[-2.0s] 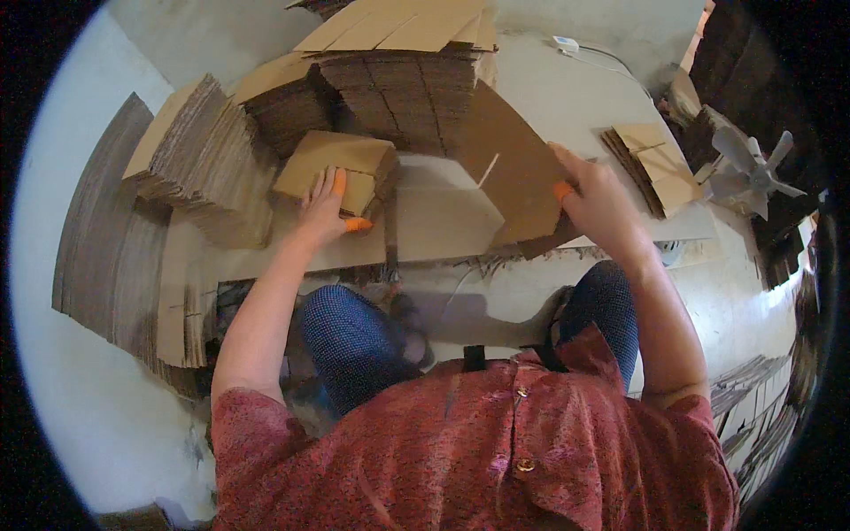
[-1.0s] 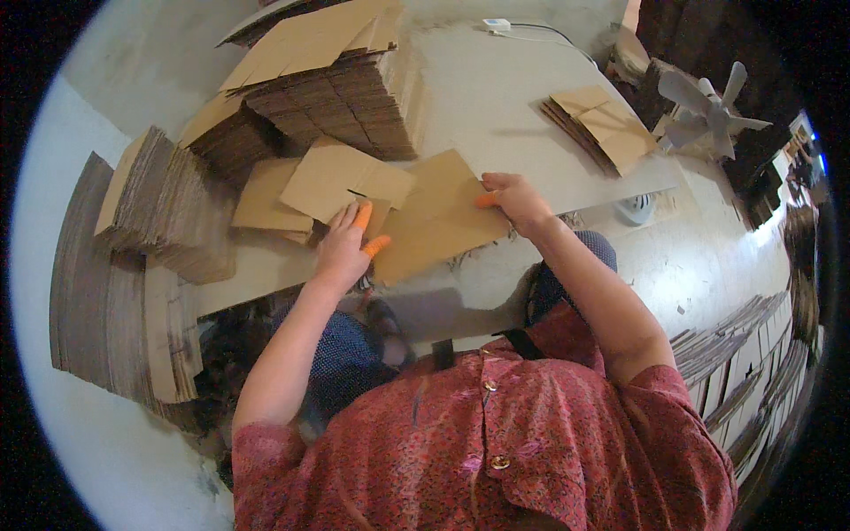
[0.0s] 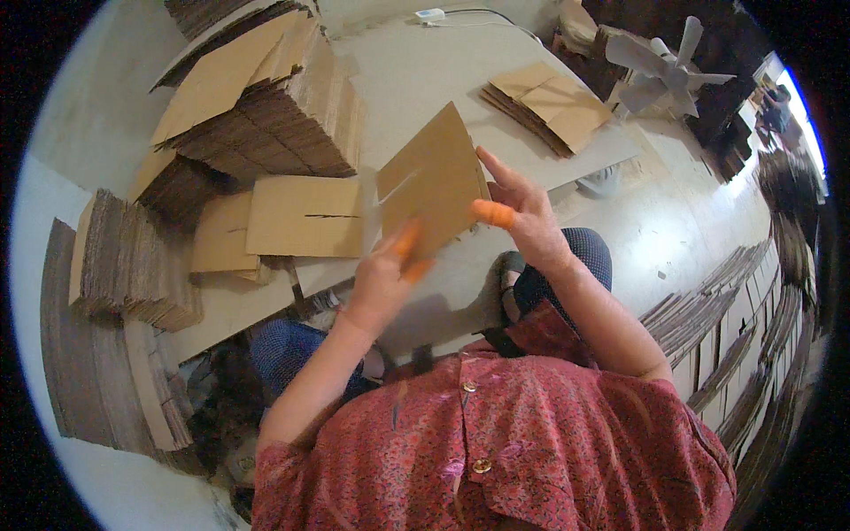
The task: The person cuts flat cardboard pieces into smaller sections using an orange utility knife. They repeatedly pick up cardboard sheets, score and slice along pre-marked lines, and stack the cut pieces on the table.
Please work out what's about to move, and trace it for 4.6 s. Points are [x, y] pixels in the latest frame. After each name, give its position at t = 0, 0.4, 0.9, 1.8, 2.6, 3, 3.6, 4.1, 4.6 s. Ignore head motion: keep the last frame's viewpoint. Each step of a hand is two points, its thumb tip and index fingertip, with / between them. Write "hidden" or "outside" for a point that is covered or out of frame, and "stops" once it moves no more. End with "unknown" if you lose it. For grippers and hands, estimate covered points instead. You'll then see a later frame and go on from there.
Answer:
slotted cardboard sheet with cross piece: [432, 179] [437, 172] [399, 171] [415, 165] [448, 148] [439, 153] [425, 161] [423, 169] [414, 196]
small slotted cardboard piece: [305, 216] [305, 216] [305, 216] [305, 216] [334, 183] [365, 199] [387, 189] [391, 185] [384, 170]
left hand: [427, 260]/[414, 223] [435, 256]/[419, 221] [430, 245]/[405, 209] [382, 260]/[384, 227] [332, 211]/[333, 209] [355, 227]/[359, 215] [371, 227]/[371, 207] [382, 224]/[382, 215] [413, 235]/[379, 182]
right hand: [476, 200]/[483, 155] [483, 187]/[487, 152] [465, 189]/[457, 181] [460, 158]/[438, 126] [571, 184]/[532, 112] [552, 185]/[515, 116] [516, 176]/[473, 121] [503, 178]/[455, 131] [422, 157]/[418, 135]

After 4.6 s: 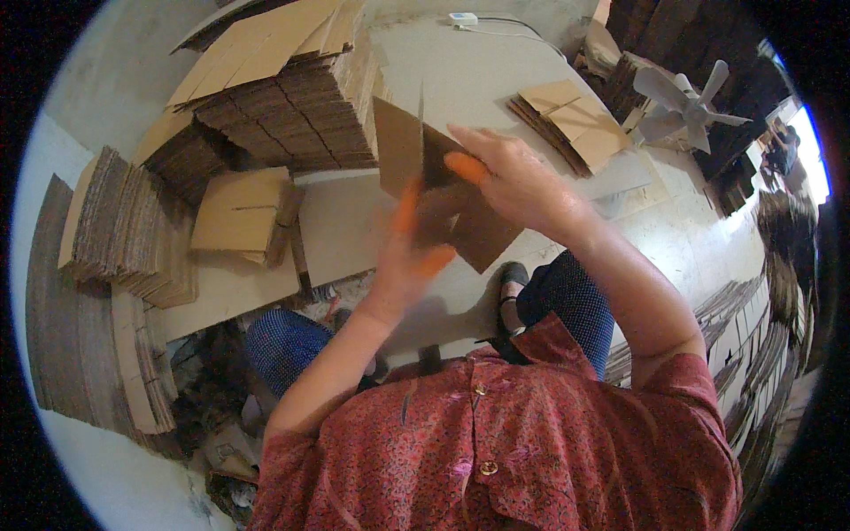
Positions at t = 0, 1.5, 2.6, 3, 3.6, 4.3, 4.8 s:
slotted cardboard sheet with cross piece: [454, 196] [462, 177] [577, 64] [575, 118] stops
large slotted cardboard sheet: [252, 53] [252, 53] [252, 53] [252, 53] [252, 53] [408, 139] [436, 193]
left hand: [448, 235]/[417, 177] [428, 162]/[391, 132] [422, 239]/[416, 216] [424, 240]/[417, 216] [301, 152]/[274, 109] [344, 276]/[320, 232] [270, 225]/[252, 221]
right hand: [465, 159]/[462, 136] [500, 173]/[487, 124] [594, 104]/[587, 85] [564, 152]/[564, 138] [559, 153]/[565, 125] [466, 207]/[461, 189] [475, 244]/[476, 234]

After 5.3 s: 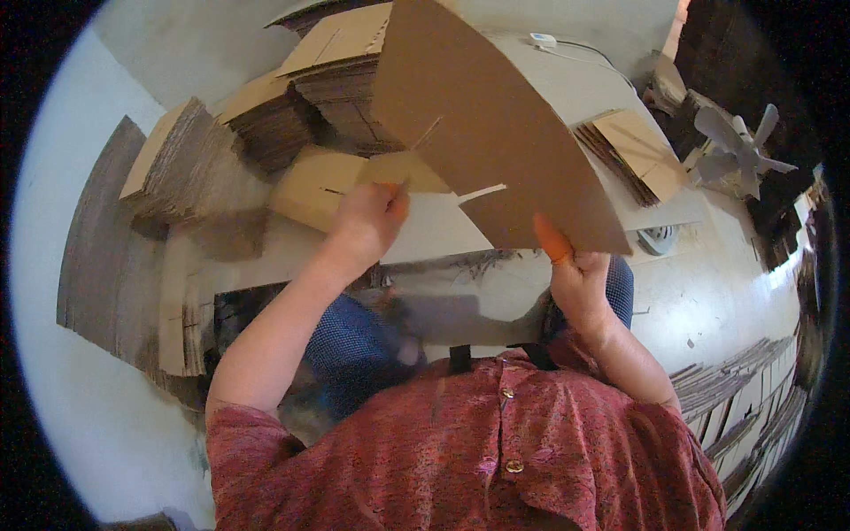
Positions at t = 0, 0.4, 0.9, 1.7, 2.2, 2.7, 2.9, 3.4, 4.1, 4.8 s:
large slotted cardboard sheet: [491, 133] [498, 150] [507, 158] [478, 174] [488, 189] [501, 172] [507, 174] [481, 164] [512, 175] [556, 169]
small slotted cardboard piece: [402, 173] [477, 221] [506, 214] [511, 207] [505, 225] [507, 214] [516, 216] [499, 247] [515, 244] [553, 190]
small slotted cardboard piece: [316, 187] [316, 187] [316, 187] [316, 187] [321, 187] [327, 184] [328, 185] [336, 147] [444, 177] [527, 150]
left hand: [399, 199]/[389, 206] [482, 205]/[472, 217] [498, 216]/[492, 212] [508, 214]/[494, 205] [353, 228]/[322, 197] [335, 204]/[323, 203] [333, 211]/[327, 209] [316, 177]/[314, 179] [445, 184]/[441, 178] [450, 107]/[440, 87]
right hand: [541, 233]/[542, 211] [554, 234]/[551, 224] [556, 223]/[556, 219] [535, 209]/[545, 152] [534, 195]/[544, 194] [556, 185]/[559, 176] [564, 186]/[561, 174] [571, 200]/[565, 186] [567, 203]/[566, 192] [570, 150]/[563, 144]

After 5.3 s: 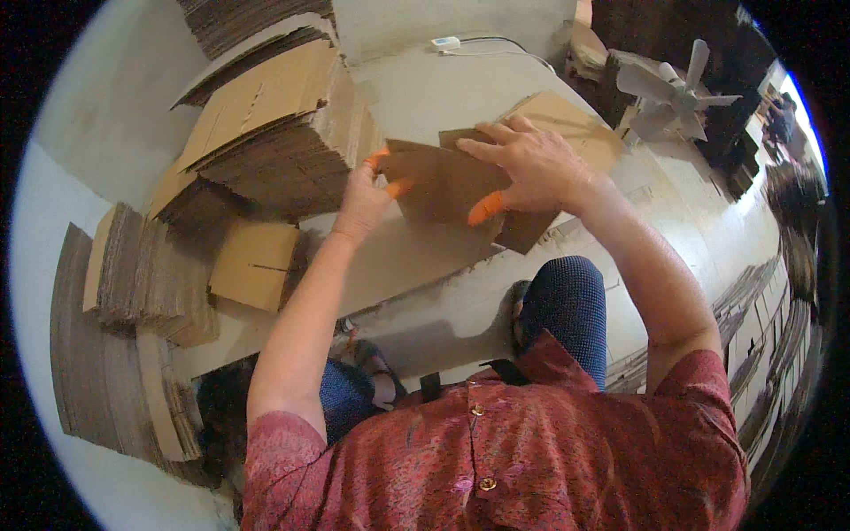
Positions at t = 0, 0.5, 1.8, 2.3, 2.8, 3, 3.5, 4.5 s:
large slotted cardboard sheet: [458, 189] [482, 197] [566, 122] [559, 130] stops
large slotted cardboard sheet: [252, 102] [252, 102] [252, 102] [263, 97] [248, 105] [239, 109] [303, 151] [359, 210]
left hand: [415, 187]/[399, 148] [468, 201]/[385, 159] [298, 156]/[262, 116] [271, 124]/[266, 109] [246, 112]/[248, 103] [249, 107]/[250, 102] [325, 234]/[333, 197] [261, 268]/[258, 268]
right hand: [473, 200]/[477, 142] [473, 166]/[501, 163] [516, 157]/[526, 133] [431, 232]/[429, 211] [411, 210]/[397, 212] [413, 221]/[399, 225] [431, 176]/[402, 179] [432, 285]/[425, 267]

